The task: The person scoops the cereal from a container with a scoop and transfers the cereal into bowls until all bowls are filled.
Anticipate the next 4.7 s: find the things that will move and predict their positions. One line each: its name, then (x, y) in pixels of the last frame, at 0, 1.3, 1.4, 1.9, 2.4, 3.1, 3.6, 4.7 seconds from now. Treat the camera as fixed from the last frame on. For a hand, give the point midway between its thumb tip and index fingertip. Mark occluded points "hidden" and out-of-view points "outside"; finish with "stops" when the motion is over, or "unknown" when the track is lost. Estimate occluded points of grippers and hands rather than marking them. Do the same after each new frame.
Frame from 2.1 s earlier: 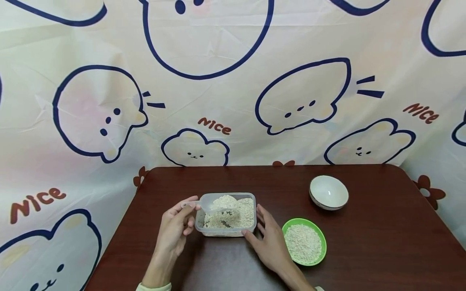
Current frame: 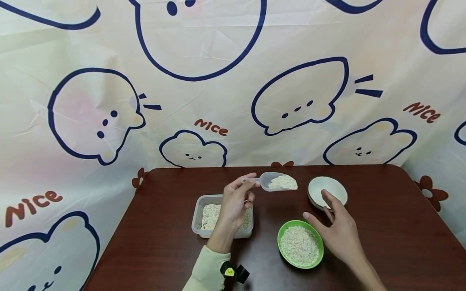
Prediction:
translucent plastic scoop: (274, 182) (306, 175) (307, 175) (314, 180) (316, 184) (317, 179) (282, 168) (206, 190)
left hand: (251, 177) (286, 167) (289, 167) (297, 171) (304, 172) (303, 167) (261, 159) (185, 183)
right hand: (309, 201) (334, 194) (333, 195) (331, 197) (331, 197) (331, 197) (336, 194) (283, 204)

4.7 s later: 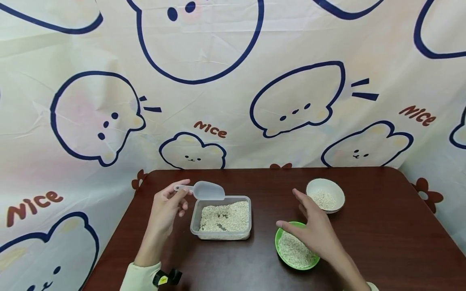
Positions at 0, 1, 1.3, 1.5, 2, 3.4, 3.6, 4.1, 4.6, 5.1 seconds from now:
translucent plastic scoop: (205, 191) (202, 203) (203, 204) (205, 204) (215, 205) (227, 205) (222, 205) (214, 202) (209, 202) (211, 197)
left hand: (184, 184) (188, 194) (189, 195) (191, 196) (200, 199) (209, 201) (204, 200) (194, 199) (188, 199) (188, 194)
right hand: (281, 205) (241, 222) (240, 222) (239, 223) (238, 222) (238, 221) (238, 221) (234, 220) (237, 219) (239, 218)

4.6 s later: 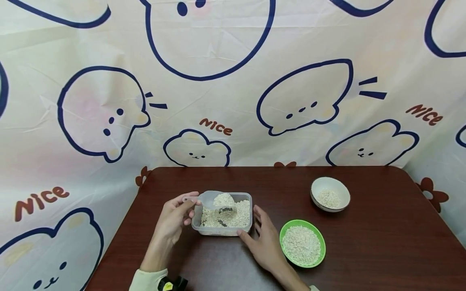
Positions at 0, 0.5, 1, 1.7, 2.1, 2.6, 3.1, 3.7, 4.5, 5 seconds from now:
translucent plastic scoop: (214, 200) (216, 195) (233, 188) (269, 180) (289, 179) (308, 178) (316, 181) stops
left hand: (193, 196) (194, 191) (210, 184) (246, 175) (267, 172) (287, 170) (297, 173) (298, 175) (304, 176) (304, 174)
right hand: (242, 217) (245, 216) (258, 211) (292, 200) (312, 195) (338, 193) (334, 197) (331, 199) stops

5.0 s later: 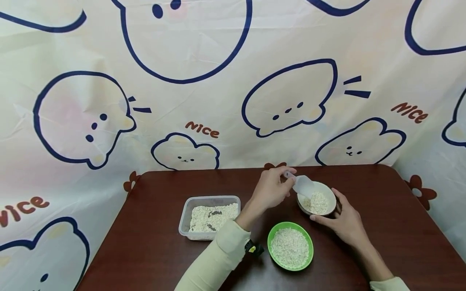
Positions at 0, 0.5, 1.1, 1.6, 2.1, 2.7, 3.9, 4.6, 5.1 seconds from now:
translucent plastic scoop: (303, 185) (273, 175) (222, 181) (195, 194) (187, 201) (191, 207) (218, 216) (218, 216) (213, 214)
left hand: (291, 175) (257, 168) (201, 177) (173, 189) (168, 194) (174, 200) (204, 214) (201, 213) (191, 213)
right hand: (318, 201) (322, 200) (313, 191) (270, 204) (240, 217) (229, 223) stops

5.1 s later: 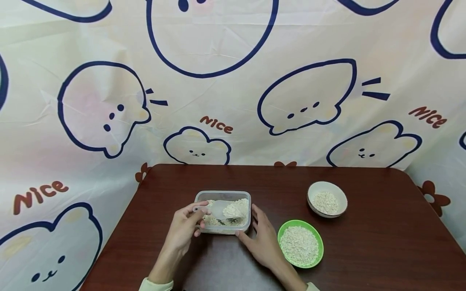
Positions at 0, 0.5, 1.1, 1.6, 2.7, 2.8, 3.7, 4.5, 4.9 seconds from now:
translucent plastic scoop: (224, 209) (211, 204) (220, 194) (244, 187) (294, 185) (297, 184) (313, 187) stops
left hand: (203, 206) (189, 202) (196, 191) (221, 183) (274, 178) (277, 177) (300, 178) stops
right hand: (240, 217) (242, 212) (259, 206) (286, 201) (328, 200) (329, 199) (331, 203) stops

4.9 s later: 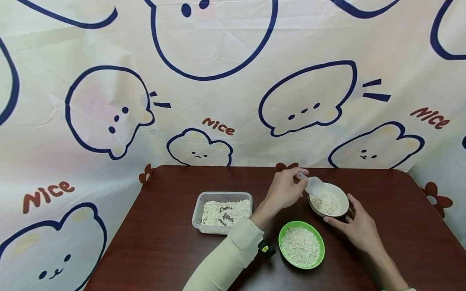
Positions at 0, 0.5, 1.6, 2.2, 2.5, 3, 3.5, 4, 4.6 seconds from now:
translucent plastic scoop: (314, 185) (308, 183) (235, 180) (210, 190) (207, 194) (207, 198) (218, 200) (229, 204) (232, 205)
left hand: (304, 176) (294, 174) (214, 177) (191, 187) (188, 191) (192, 194) (204, 197) (217, 201) (219, 200)
right hand: (333, 205) (336, 203) (286, 203) (253, 213) (244, 217) (240, 216) stops

